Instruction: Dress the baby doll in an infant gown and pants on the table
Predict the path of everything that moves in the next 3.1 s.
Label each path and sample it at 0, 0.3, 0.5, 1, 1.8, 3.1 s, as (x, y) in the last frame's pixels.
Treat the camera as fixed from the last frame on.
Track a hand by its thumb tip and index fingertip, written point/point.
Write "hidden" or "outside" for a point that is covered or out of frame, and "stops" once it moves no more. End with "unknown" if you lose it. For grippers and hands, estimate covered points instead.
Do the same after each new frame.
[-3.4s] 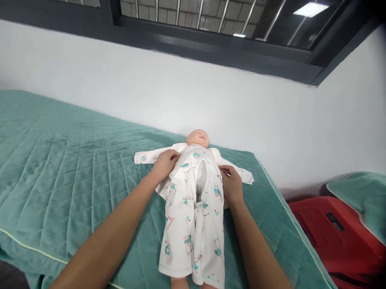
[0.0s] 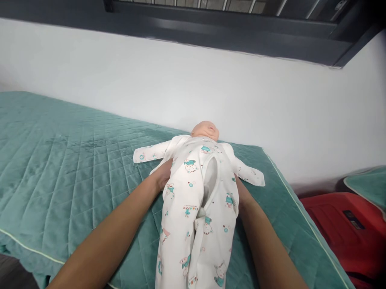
right hand: (214, 174)/(213, 166) (214, 172)/(212, 168) (215, 172)/(212, 168) (225, 172)/(221, 167) (221, 170)/(222, 166) (225, 164)/(226, 169)

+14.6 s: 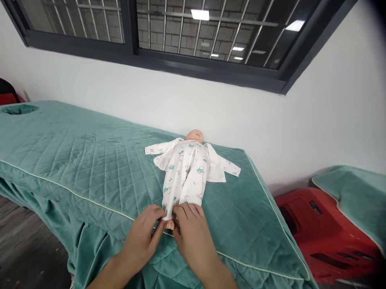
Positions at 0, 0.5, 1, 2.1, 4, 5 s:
left hand: (162, 220)/(168, 218) (150, 223)/(157, 219) (165, 161)/(169, 159) (185, 138)/(184, 141) (187, 170)/(186, 171) (175, 168)/(180, 168)
right hand: (173, 221)/(170, 219) (182, 222)/(178, 222) (206, 159)/(205, 155) (206, 146)/(207, 151) (198, 174)/(196, 168) (201, 177)/(198, 176)

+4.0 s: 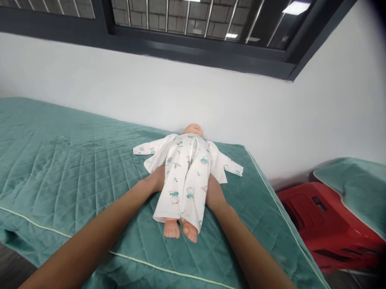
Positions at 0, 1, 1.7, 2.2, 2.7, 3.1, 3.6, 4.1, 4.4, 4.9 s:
left hand: (181, 179)/(181, 179) (167, 177)/(173, 175) (186, 166)/(183, 162) (169, 180)/(175, 176) (168, 180)/(171, 182) (157, 187)/(163, 186) (154, 177)/(152, 182) (154, 160)/(151, 163) (141, 150)/(144, 152) (141, 150)/(147, 147)
right hand: (196, 182)/(193, 173) (199, 185)/(195, 182) (198, 187)/(194, 184) (201, 198)/(193, 195) (207, 198)/(195, 195) (208, 199)/(199, 202) (218, 197)/(210, 193) (219, 165)/(221, 167) (219, 163)/(215, 165) (230, 162)/(226, 162)

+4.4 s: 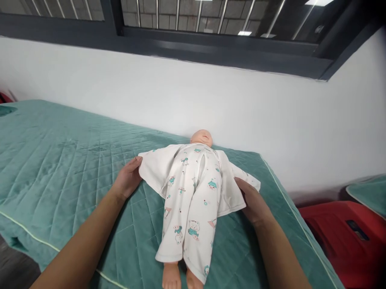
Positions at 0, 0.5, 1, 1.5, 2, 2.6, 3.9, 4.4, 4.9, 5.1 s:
white printed baby pants: (192, 201) (192, 201) (192, 201) (192, 201) (192, 201) (192, 201) (187, 211) (186, 208) stops
left hand: (144, 159)/(148, 161) (145, 159)/(151, 156) (147, 160)/(151, 158) (146, 159)/(149, 159) (146, 159)/(150, 157) (146, 160)/(151, 156) stops
right hand: (232, 178)/(227, 178) (246, 177)/(241, 176) (209, 191)/(199, 180) (211, 145)/(213, 150) (205, 143)/(205, 148) (195, 200)/(199, 176) (183, 276)/(170, 272) (162, 264)/(158, 254) (166, 249)/(159, 249) (165, 247)/(159, 249)

